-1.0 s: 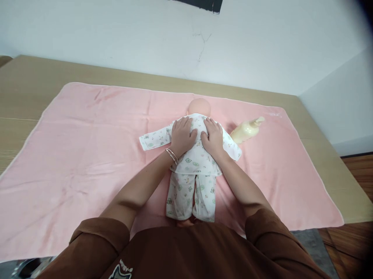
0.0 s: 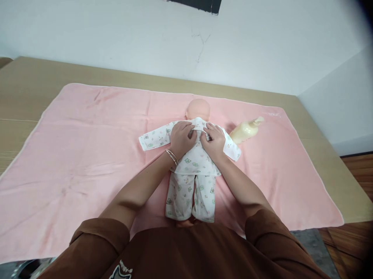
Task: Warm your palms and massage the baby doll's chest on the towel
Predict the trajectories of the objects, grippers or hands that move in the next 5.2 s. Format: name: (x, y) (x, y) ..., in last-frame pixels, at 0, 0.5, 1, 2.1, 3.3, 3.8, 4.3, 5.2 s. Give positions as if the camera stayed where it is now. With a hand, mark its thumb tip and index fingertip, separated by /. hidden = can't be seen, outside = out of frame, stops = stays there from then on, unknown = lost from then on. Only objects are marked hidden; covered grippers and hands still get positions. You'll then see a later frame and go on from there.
right hand: (203, 132)/(201, 130) (203, 133)/(200, 123) (204, 132)/(203, 129) (204, 133)/(202, 122) (202, 133)/(199, 125) (201, 132)/(200, 124) (206, 132)/(203, 127) (207, 132)/(204, 124)

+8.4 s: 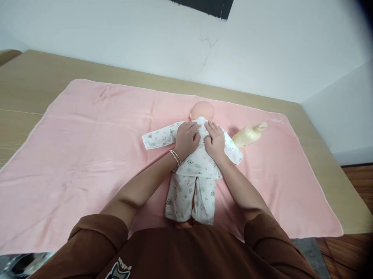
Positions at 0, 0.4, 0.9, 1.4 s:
right hand: (208, 136)/(203, 125) (208, 136)/(200, 128) (207, 137)/(201, 128) (209, 134)/(210, 120)

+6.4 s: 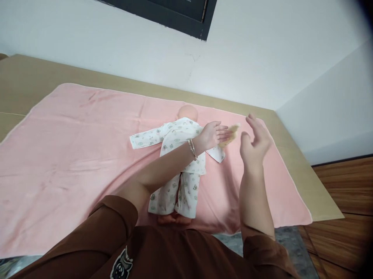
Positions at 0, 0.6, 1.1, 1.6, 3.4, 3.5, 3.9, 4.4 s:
left hand: (222, 123)/(228, 127) (212, 135)/(218, 140) (191, 132)/(203, 134) (190, 135)/(200, 134) (187, 143)/(204, 120) (171, 133)/(192, 110) (158, 104)/(172, 99) (177, 121)/(183, 123)
right hand: (246, 137)/(244, 121) (223, 134)/(221, 125) unknown

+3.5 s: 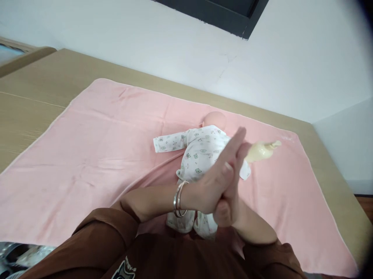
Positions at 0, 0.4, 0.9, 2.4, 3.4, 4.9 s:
left hand: (232, 166)/(253, 133) (199, 114)/(212, 108) (207, 129)/(212, 131) (208, 135)/(211, 132) (211, 140)/(210, 135) (212, 141)/(210, 131)
right hand: (223, 204)/(241, 158) (206, 154)/(215, 131) (214, 152)/(209, 145) (216, 150)/(216, 140) (218, 144)/(218, 136) (217, 144)/(219, 133)

